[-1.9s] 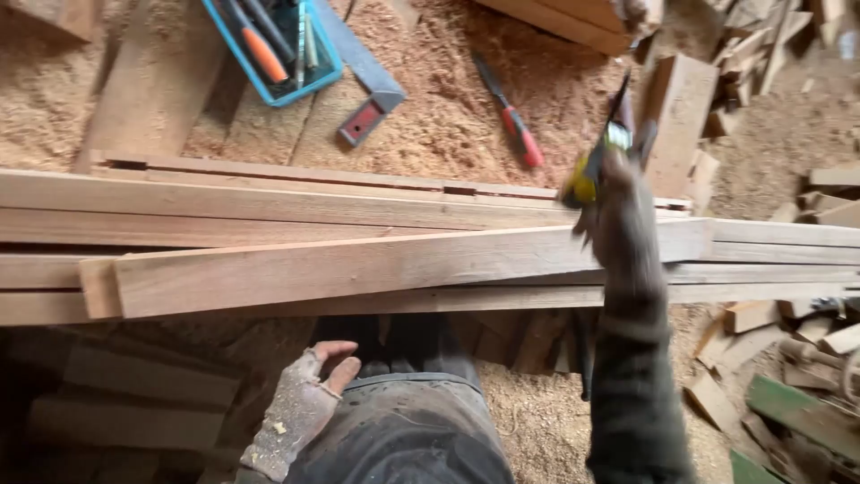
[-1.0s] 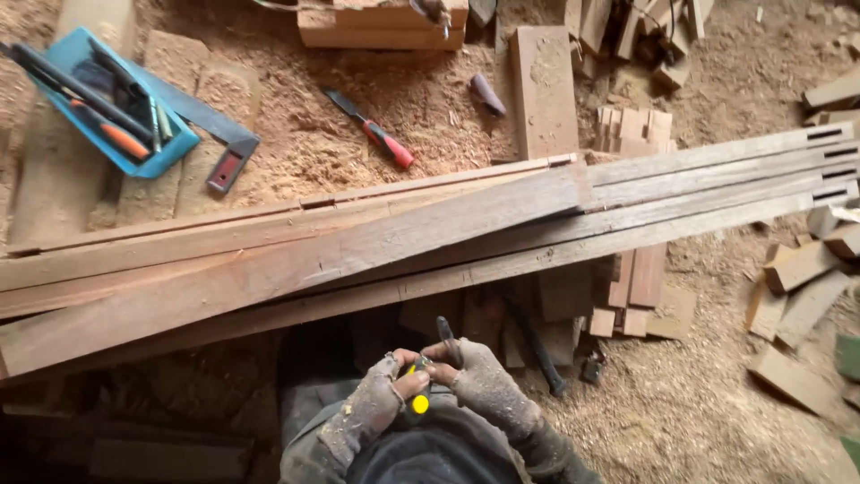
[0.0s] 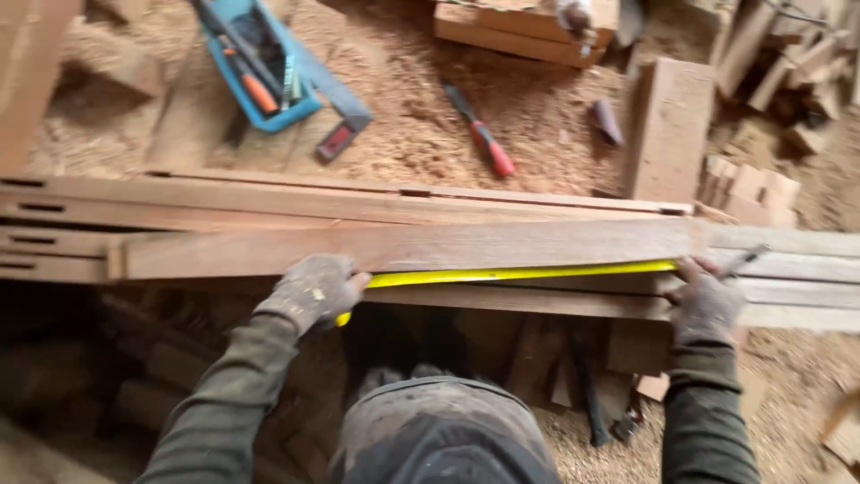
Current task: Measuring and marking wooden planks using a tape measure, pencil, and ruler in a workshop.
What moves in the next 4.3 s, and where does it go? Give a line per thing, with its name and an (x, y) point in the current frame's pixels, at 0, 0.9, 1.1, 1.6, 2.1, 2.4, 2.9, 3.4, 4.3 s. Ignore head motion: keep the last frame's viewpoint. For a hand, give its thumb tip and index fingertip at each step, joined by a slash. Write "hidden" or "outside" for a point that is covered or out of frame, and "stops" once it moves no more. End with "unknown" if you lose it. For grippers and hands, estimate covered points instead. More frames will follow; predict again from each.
yellow and black tape measure: (336, 312) (334, 302) (328, 303) (323, 291) (323, 302) (331, 311) (337, 322) (343, 349) (323, 322)
left hand: (365, 275)/(352, 283) (367, 265)/(347, 261) (361, 265)/(347, 265) (368, 271)/(344, 267) (365, 272)/(346, 272) (365, 275)/(345, 276) (360, 283)/(342, 292) (364, 310)/(348, 323) (343, 288)/(326, 294)

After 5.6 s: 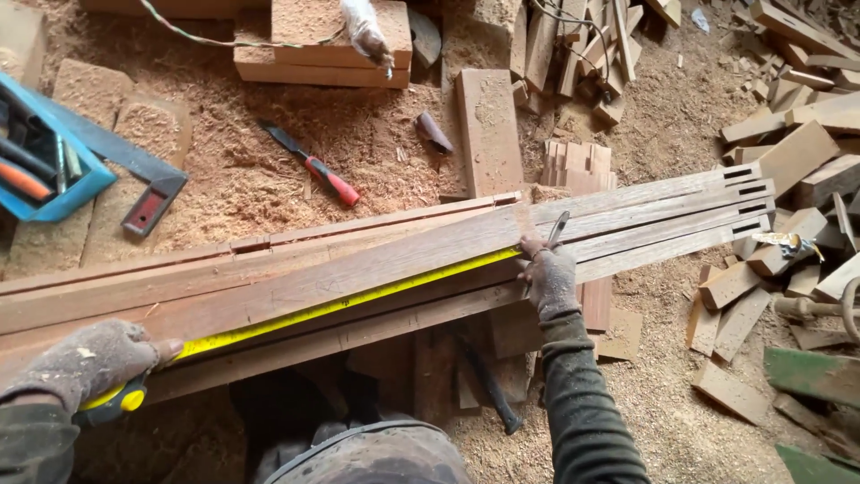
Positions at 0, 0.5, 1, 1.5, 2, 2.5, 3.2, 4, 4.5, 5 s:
yellow and black tape measure: (116, 399) (116, 392) (115, 389) (114, 391) (120, 391) stops
dark marking pen: (556, 231) (555, 224) (552, 222) (555, 225) (557, 226) (549, 259) (504, 244) (467, 239) (541, 223) (552, 252)
left hand: (180, 346)/(145, 372) (182, 348)/(147, 367) (188, 345)/(150, 362) (186, 347)/(150, 360) (190, 345)/(148, 368) (187, 346)/(152, 356) stops
right hand: (524, 238)/(526, 244) (519, 233)/(525, 240) (521, 232)/(529, 237) (523, 241)/(526, 239) (523, 237)/(528, 243) (529, 238)/(494, 248) (462, 251)/(456, 250) (434, 254)/(430, 257) (494, 221)/(489, 218) (525, 236)/(523, 229)

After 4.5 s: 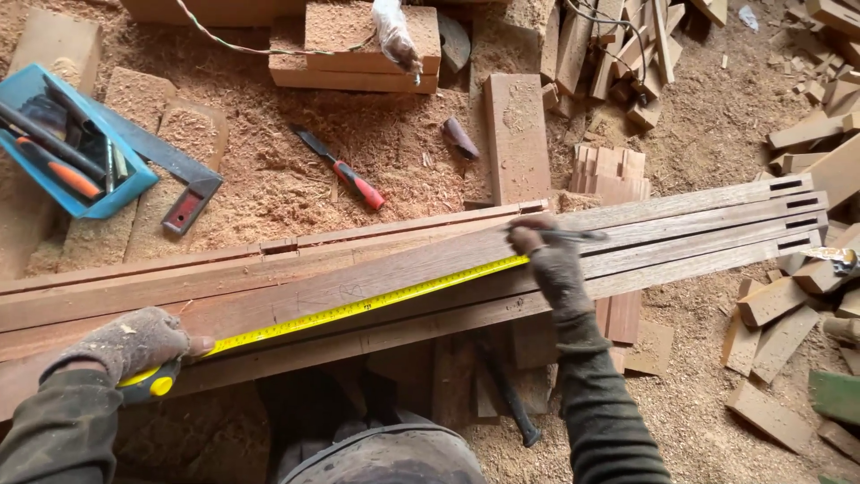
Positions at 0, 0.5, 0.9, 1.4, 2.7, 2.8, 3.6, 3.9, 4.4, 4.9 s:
dark marking pen: (564, 235) (575, 265) (574, 268) (503, 256) (487, 258) (487, 258) (591, 237) (579, 231) stops
right hand: (516, 232)/(511, 228) (548, 247)/(546, 239) (547, 248)/(546, 242) (461, 265)/(458, 265) (452, 269)/(452, 274) (453, 269)/(459, 273) (564, 251)/(559, 246) (546, 247)/(555, 254) stops

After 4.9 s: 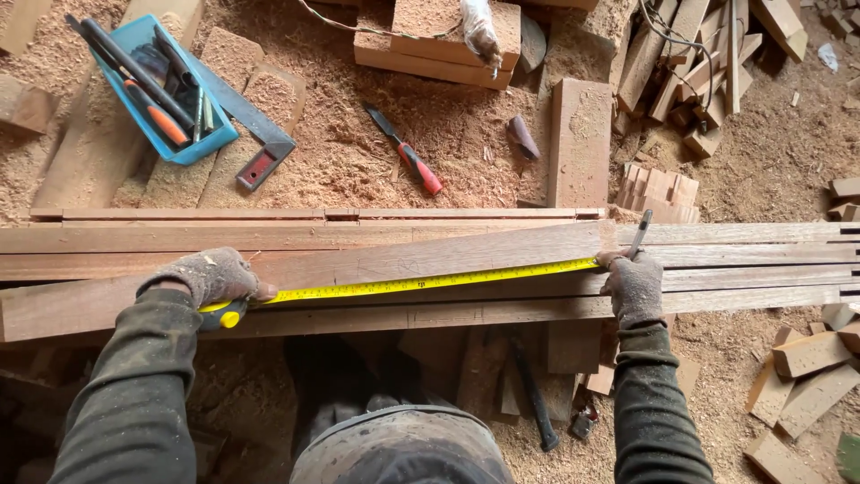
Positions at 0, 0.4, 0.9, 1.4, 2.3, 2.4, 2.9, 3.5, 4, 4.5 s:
left hand: (274, 295)/(250, 293) (269, 294)/(245, 303) (267, 296)/(242, 307) (271, 299)/(246, 286) (267, 299)/(244, 301) (264, 306)/(246, 302) (268, 301)/(242, 304) (268, 303)/(246, 297) (263, 316)/(245, 310) (266, 323)/(243, 316)

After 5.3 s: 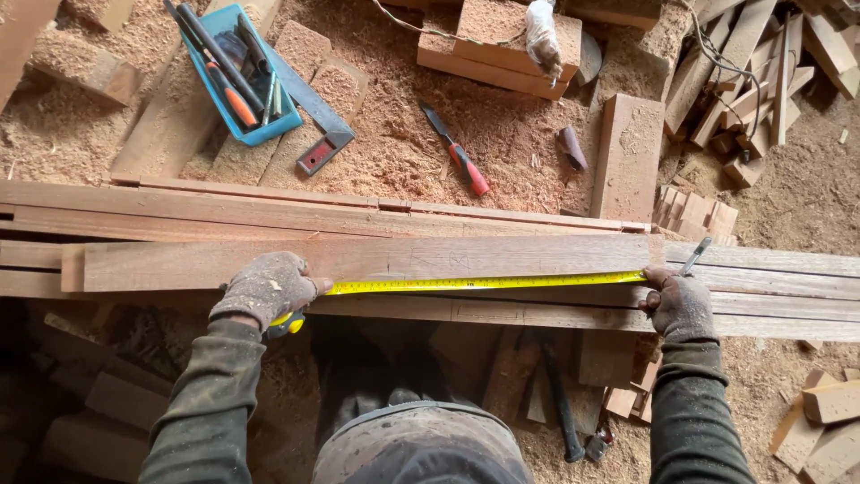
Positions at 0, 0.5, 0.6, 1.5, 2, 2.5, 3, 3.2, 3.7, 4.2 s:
yellow and black tape measure: (286, 321) (287, 324) (286, 326) (286, 337) (289, 330) (290, 322) (293, 292) (292, 289) (279, 266) (295, 269)
left hand: (331, 284)/(307, 286) (330, 286)/(306, 291) (329, 287)/(304, 287) (323, 293)/(309, 306) (329, 290)/(307, 294) (331, 279)/(307, 284) (330, 259)/(302, 260) (332, 255)/(303, 260) (328, 295)/(284, 237) (319, 302)/(300, 249)
right hand: (648, 270)/(658, 272) (646, 269)/(657, 272) (646, 270)/(660, 273) (644, 269)/(652, 272) (649, 271)/(662, 274) (647, 272)/(655, 272) (647, 273)/(651, 270) (644, 274)/(650, 273) (646, 272)/(655, 273) (664, 276)/(666, 276)

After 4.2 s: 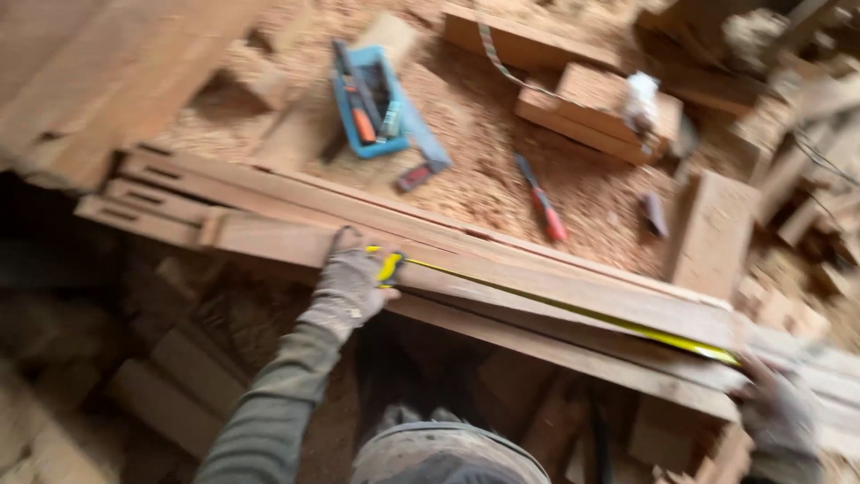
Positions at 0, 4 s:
left hand: (399, 299)/(395, 248) outside
right hand: (741, 352)/(742, 352) (195, 311)/(200, 304)

